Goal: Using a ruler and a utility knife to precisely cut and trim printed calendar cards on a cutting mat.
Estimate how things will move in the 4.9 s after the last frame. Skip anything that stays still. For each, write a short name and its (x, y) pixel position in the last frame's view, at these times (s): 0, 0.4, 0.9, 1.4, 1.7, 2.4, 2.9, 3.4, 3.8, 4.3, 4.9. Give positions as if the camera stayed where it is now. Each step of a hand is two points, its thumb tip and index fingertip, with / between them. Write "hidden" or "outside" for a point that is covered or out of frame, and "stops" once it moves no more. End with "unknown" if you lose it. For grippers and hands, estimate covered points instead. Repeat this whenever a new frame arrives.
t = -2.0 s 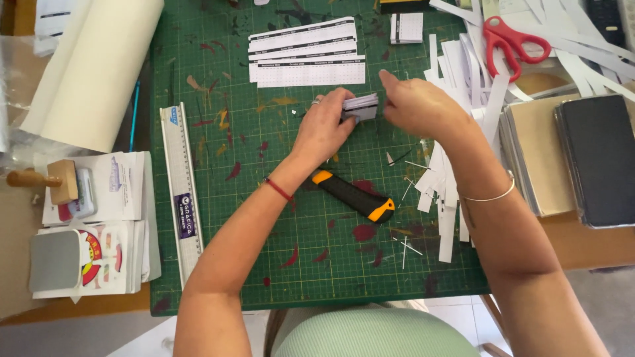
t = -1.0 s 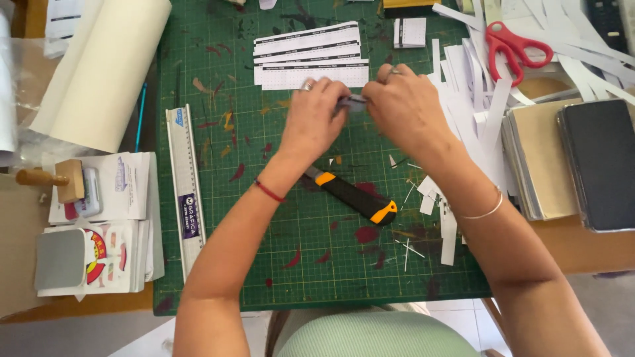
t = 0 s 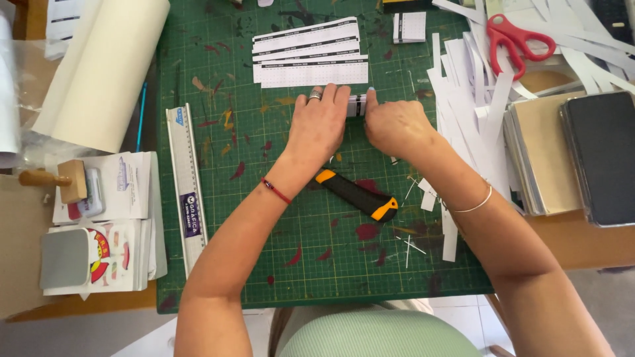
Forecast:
small stack of cut calendar cards: (353, 105) (353, 106) (353, 105) (351, 93) (351, 101) (355, 98) (356, 100) (352, 92) (385, 54) (422, 19) (417, 24)
left hand: (338, 112)/(343, 92) (338, 111)/(343, 96) (337, 112)/(342, 96) (347, 104)/(344, 100) (346, 112)/(347, 96) (346, 111)/(341, 105) (346, 111)/(341, 108) (347, 107)/(341, 109) (365, 97)/(371, 87) (304, 194)/(322, 178) (273, 238)/(294, 224)
right hand: (373, 123)/(375, 95) (380, 126)/(372, 88) (387, 135)/(369, 99) (363, 98)/(364, 87) (367, 95)/(369, 94) (374, 111)/(371, 86) (371, 104)/(368, 97) (370, 92)/(366, 87) (406, 45)/(398, 39) outside (426, 4)/(419, 3)

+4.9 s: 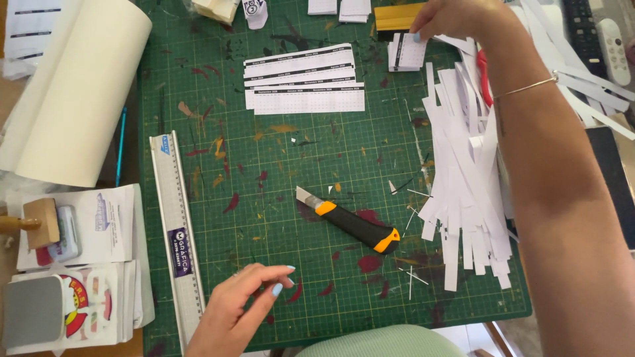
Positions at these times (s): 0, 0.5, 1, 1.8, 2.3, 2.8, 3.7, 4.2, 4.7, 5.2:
black and orange utility knife: (352, 223) (352, 223) (352, 223) (404, 172) (423, 172) (424, 190) stops
left hand: (275, 286)/(296, 268) (267, 284)/(287, 265) (261, 277)/(278, 258) (223, 266)/(213, 238) (203, 269)/(206, 239) (197, 261)/(201, 230) (311, 168)/(295, 126) (312, 156)/(295, 116) stops
right hand: (420, 36)/(412, 34) (414, 36)/(410, 37) (383, 78)/(376, 67) (401, 198)/(406, 156) (415, 190)/(432, 154) (380, 155)/(383, 112) (338, 99)/(323, 68) (339, 103)/(323, 73) (340, 104)/(331, 76) (339, 106)/(333, 76)

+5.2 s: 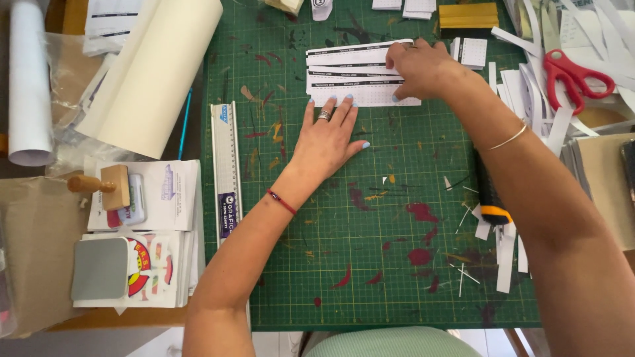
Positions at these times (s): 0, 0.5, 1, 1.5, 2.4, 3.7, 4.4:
stack of long printed calendar strips: (362, 90) (362, 90) (368, 120) (365, 126) (365, 128) (374, 150) (379, 164)
left hand: (365, 143)/(353, 105) (335, 93)/(337, 65) (325, 120)/(327, 114) (328, 130)/(329, 122) (333, 132)/(336, 124) (324, 148)/(335, 150) (332, 163)/(339, 160)
right hand: (396, 99)/(393, 69) (400, 92)/(397, 76) (407, 123)/(407, 114) (405, 130)/(404, 120) (410, 130)/(404, 118) (424, 149)/(423, 149) (430, 173)/(426, 166)

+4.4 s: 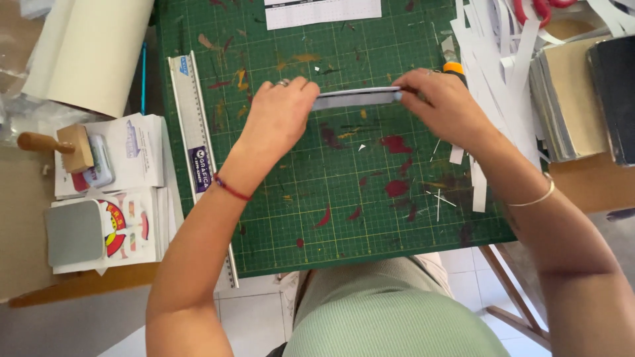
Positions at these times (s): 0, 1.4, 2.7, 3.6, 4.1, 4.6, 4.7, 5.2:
stack of long printed calendar strips: (347, 98) (340, 101) (333, 101) (333, 102) (321, 120) stops
left hand: (302, 107)/(308, 103) (307, 106)/(309, 101) (319, 107)/(322, 100) (307, 105)/(320, 103) (311, 120)/(308, 118) (246, 115)/(254, 111) (236, 115)/(244, 109) (264, 128)/(256, 97)
right hand: (400, 101)/(396, 95) (393, 94)/(393, 100) (378, 117)/(391, 86) (390, 90)/(388, 84) (378, 101)/(376, 107) (377, 99)/(376, 104) (378, 99)/(377, 103) (378, 95)/(377, 97)

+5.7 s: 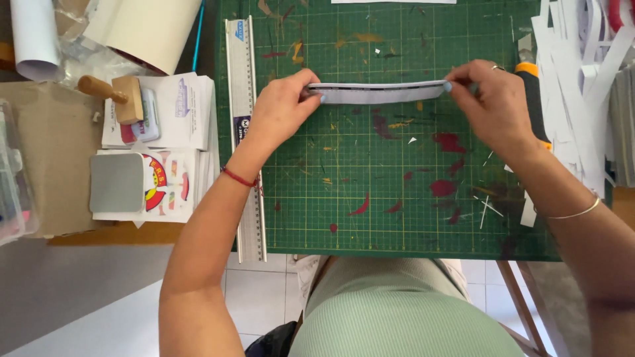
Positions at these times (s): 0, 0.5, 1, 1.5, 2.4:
stack of long printed calendar strips: (377, 93) (378, 91) (373, 56) (373, 42) (409, 57)
left hand: (319, 96)/(316, 94) (317, 99)/(314, 95) (335, 32)/(335, 30) outside (453, 58)/(444, 72)
right hand: (451, 83)/(448, 80) (449, 92)/(448, 82) (434, 101)/(431, 99) (420, 109)/(415, 110) (399, 94)/(411, 105)

